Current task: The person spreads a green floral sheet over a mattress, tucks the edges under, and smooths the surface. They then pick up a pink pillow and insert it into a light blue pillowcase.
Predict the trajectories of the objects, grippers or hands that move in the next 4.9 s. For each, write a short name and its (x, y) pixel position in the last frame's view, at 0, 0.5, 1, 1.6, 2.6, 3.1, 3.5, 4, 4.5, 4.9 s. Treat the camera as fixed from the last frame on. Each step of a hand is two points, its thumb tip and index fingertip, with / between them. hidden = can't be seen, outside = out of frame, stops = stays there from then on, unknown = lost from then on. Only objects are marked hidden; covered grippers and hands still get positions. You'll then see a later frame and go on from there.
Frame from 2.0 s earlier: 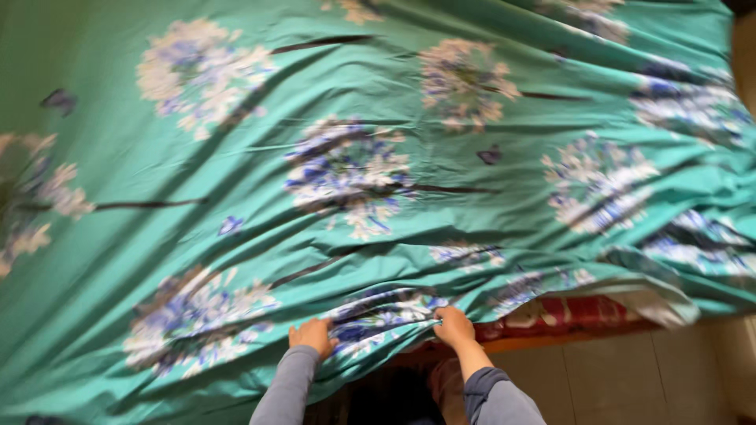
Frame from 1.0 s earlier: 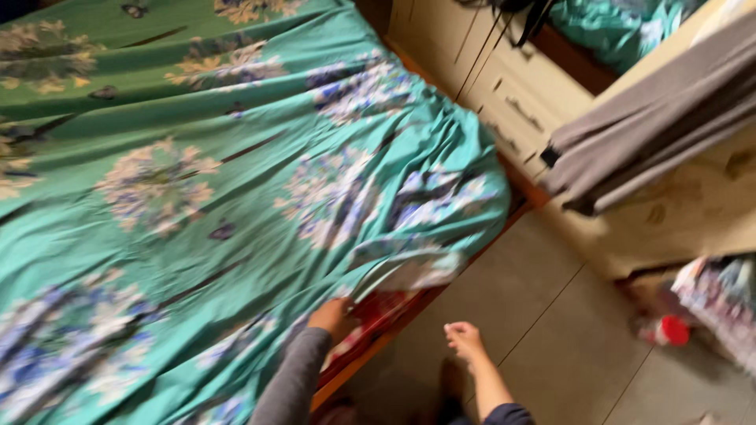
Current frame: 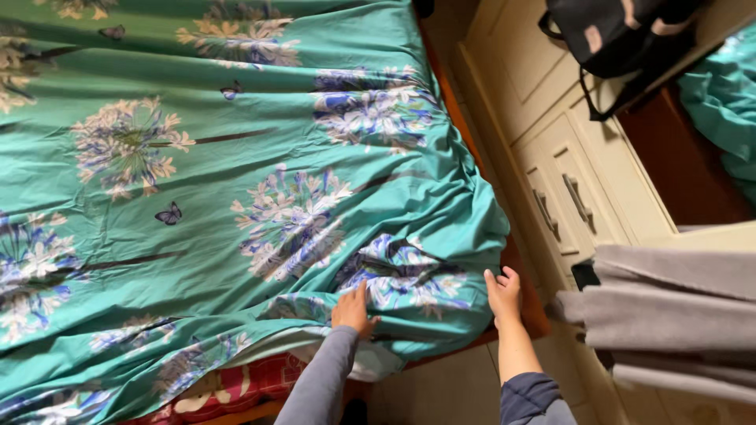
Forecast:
green floral bed sheet: (224, 183) (265, 210) (286, 234) (296, 264) (301, 267) (199, 303) (194, 295) (173, 285) (206, 257) (168, 257)
left hand: (378, 321)/(360, 281) (383, 330)/(381, 319) (404, 338)/(383, 324) (383, 344)/(375, 346) (314, 389)/(324, 347) (272, 358)/(309, 315) (258, 374)/(285, 334) (215, 372)/(236, 326) (286, 328)/(279, 328) (214, 396)/(223, 389)
right hand: (486, 272)/(503, 267) (477, 246)/(487, 250) (521, 237)/(521, 246) (431, 320)/(438, 310) (430, 286)/(432, 284) (386, 361)/(388, 350) (381, 340)/(390, 318) (326, 337)/(322, 330) (299, 370)/(299, 366) (210, 379)/(205, 368)

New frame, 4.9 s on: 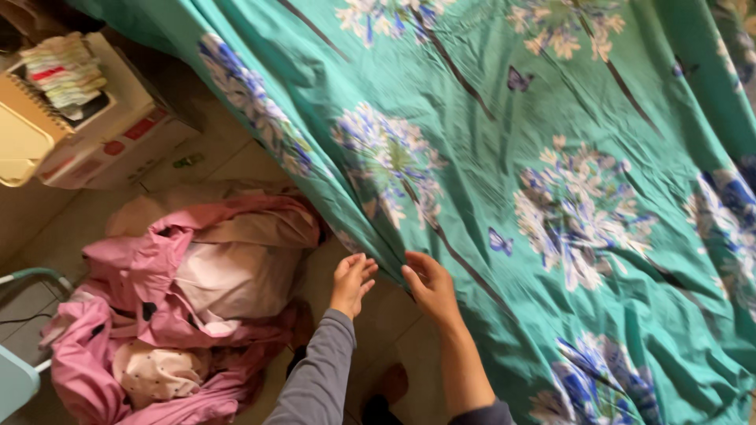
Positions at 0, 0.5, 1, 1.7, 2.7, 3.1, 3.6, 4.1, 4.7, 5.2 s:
green floral bed sheet: (520, 171) (465, 136) (464, 124) (452, 67) (466, 29) (466, 29) (466, 29) outside outside outside
left hand: (362, 256)/(363, 255) (323, 206)/(330, 204) (333, 204)/(338, 205) (351, 130)/(384, 124) (227, 98)/(242, 103) (150, 30)/(168, 39) (219, 36)/(222, 54) (230, 39)/(237, 58) (226, 0)/(241, 23) outside
right hand: (406, 268)/(408, 253) (378, 210)/(392, 187) (379, 205)/(384, 186) (419, 142)/(412, 121) (378, 144)/(393, 129) (304, 90)/(309, 80) (293, 65)/(301, 51) (249, 60)/(274, 11) outside outside

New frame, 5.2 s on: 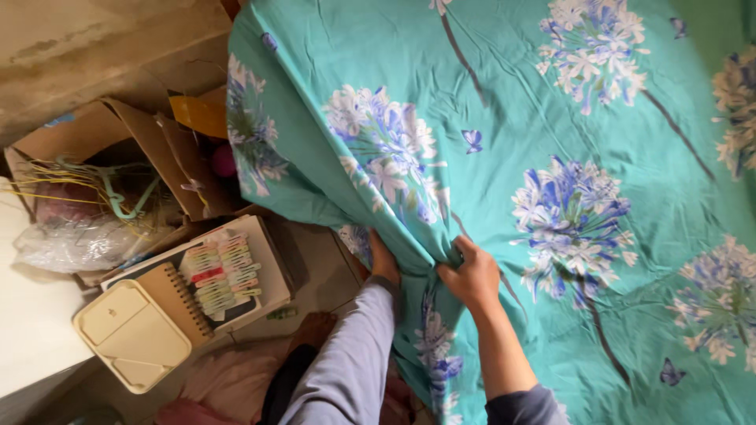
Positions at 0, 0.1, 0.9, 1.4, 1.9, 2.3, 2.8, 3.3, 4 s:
green floral bed sheet: (532, 201) (520, 196) (447, 138) (437, 129) (451, 122) (470, 154) (506, 216) (556, 282) (549, 289)
left hand: (369, 221)/(392, 211) (369, 222)/(390, 221) (277, 177)/(260, 172) (303, 148)/(283, 148) (332, 125)/(363, 126) (297, 163)/(312, 161) (323, 254)/(316, 246) (345, 318)/(330, 311) (377, 311)/(368, 301)
right hand: (442, 265)/(456, 247) (434, 268)/(446, 252) (306, 177)/(331, 119) (362, 139)/(373, 108) (399, 127)/(407, 98) (351, 174)/(354, 147) (360, 339)/(362, 304) (388, 420)/(394, 386) (373, 418)/(376, 382)

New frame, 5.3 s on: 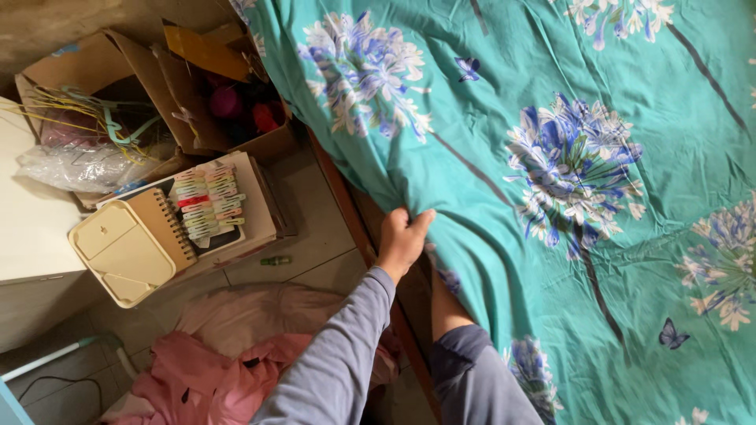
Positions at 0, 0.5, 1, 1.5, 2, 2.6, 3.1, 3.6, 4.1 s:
green floral bed sheet: (555, 189) (575, 221) (633, 346) (628, 381) (619, 379) (624, 398) (607, 391) (609, 404) outside
left hand: (433, 208)/(431, 214) (388, 218)/(377, 215) (438, 360)/(452, 333) (468, 379)/(482, 352) (502, 397)/(507, 395) outside/(504, 418) (439, 372)/(448, 368) (458, 411)/(443, 381) outside
right hand: (364, 296)/(375, 274) (404, 362)/(414, 334) (461, 411)/(477, 396) (485, 415)/(487, 412) outside/(456, 418) outside outside outside outside

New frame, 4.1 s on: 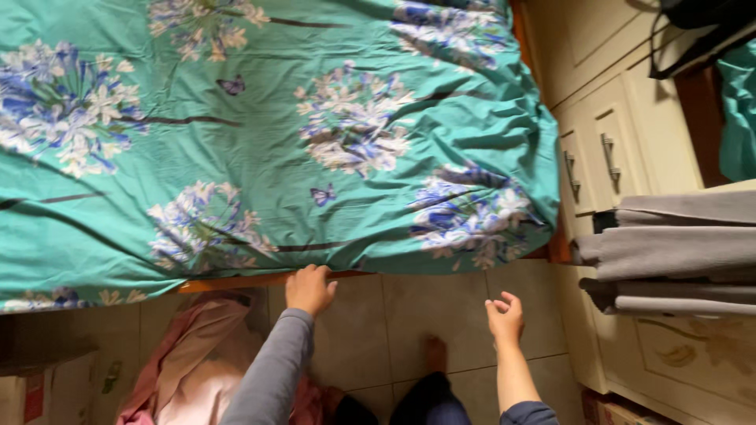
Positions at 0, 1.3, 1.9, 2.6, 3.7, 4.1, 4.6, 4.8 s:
green floral bed sheet: (278, 142) (358, 158) (364, 165) (352, 163) (351, 151) (373, 145) (383, 151) (381, 148)
left hand: (334, 285)/(325, 273) (493, 226)/(482, 202) (498, 232)/(499, 231) (497, 248)/(489, 234) (483, 224)/(485, 222) (512, 204)/(508, 203) (469, 255)/(450, 266) (457, 269)/(456, 278)
right hand: (488, 300)/(504, 291) (521, 207)/(516, 198) (506, 191)/(480, 194) (492, 170)/(502, 171) (517, 133)/(520, 133) (484, 144)/(498, 128) (500, 142)/(508, 145) (482, 212)/(486, 200)

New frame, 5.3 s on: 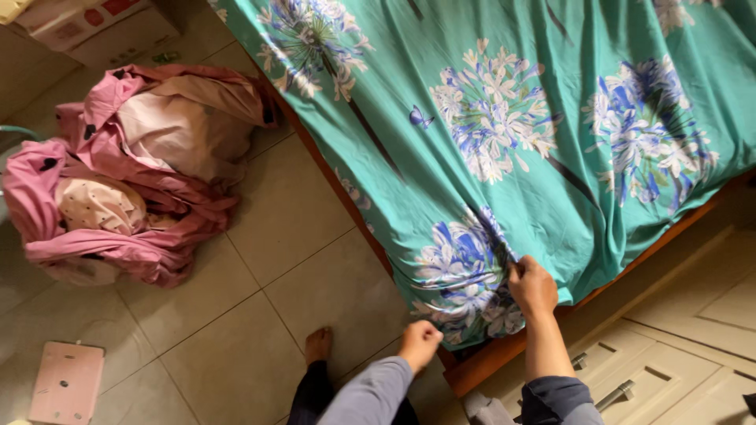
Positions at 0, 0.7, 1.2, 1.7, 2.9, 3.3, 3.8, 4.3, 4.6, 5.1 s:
green floral bed sheet: (490, 130) (485, 150) (479, 150) (493, 155) (480, 145) (497, 109) (511, 15) outside stops
left hand: (440, 333)/(436, 330) (425, 310)/(424, 305) (460, 281)/(446, 287) (486, 253)/(469, 265) (446, 299)/(479, 270) (457, 324)/(473, 292) (509, 284)/(503, 269) (721, 123)/(716, 97) outside outside
right hand: (512, 261)/(521, 266) (472, 333)/(479, 330) (486, 331)/(482, 328) (479, 309)/(479, 297) (557, 283)/(548, 282) (555, 285)/(523, 274) (585, 277)/(576, 291) outside/(749, 214) outside outside

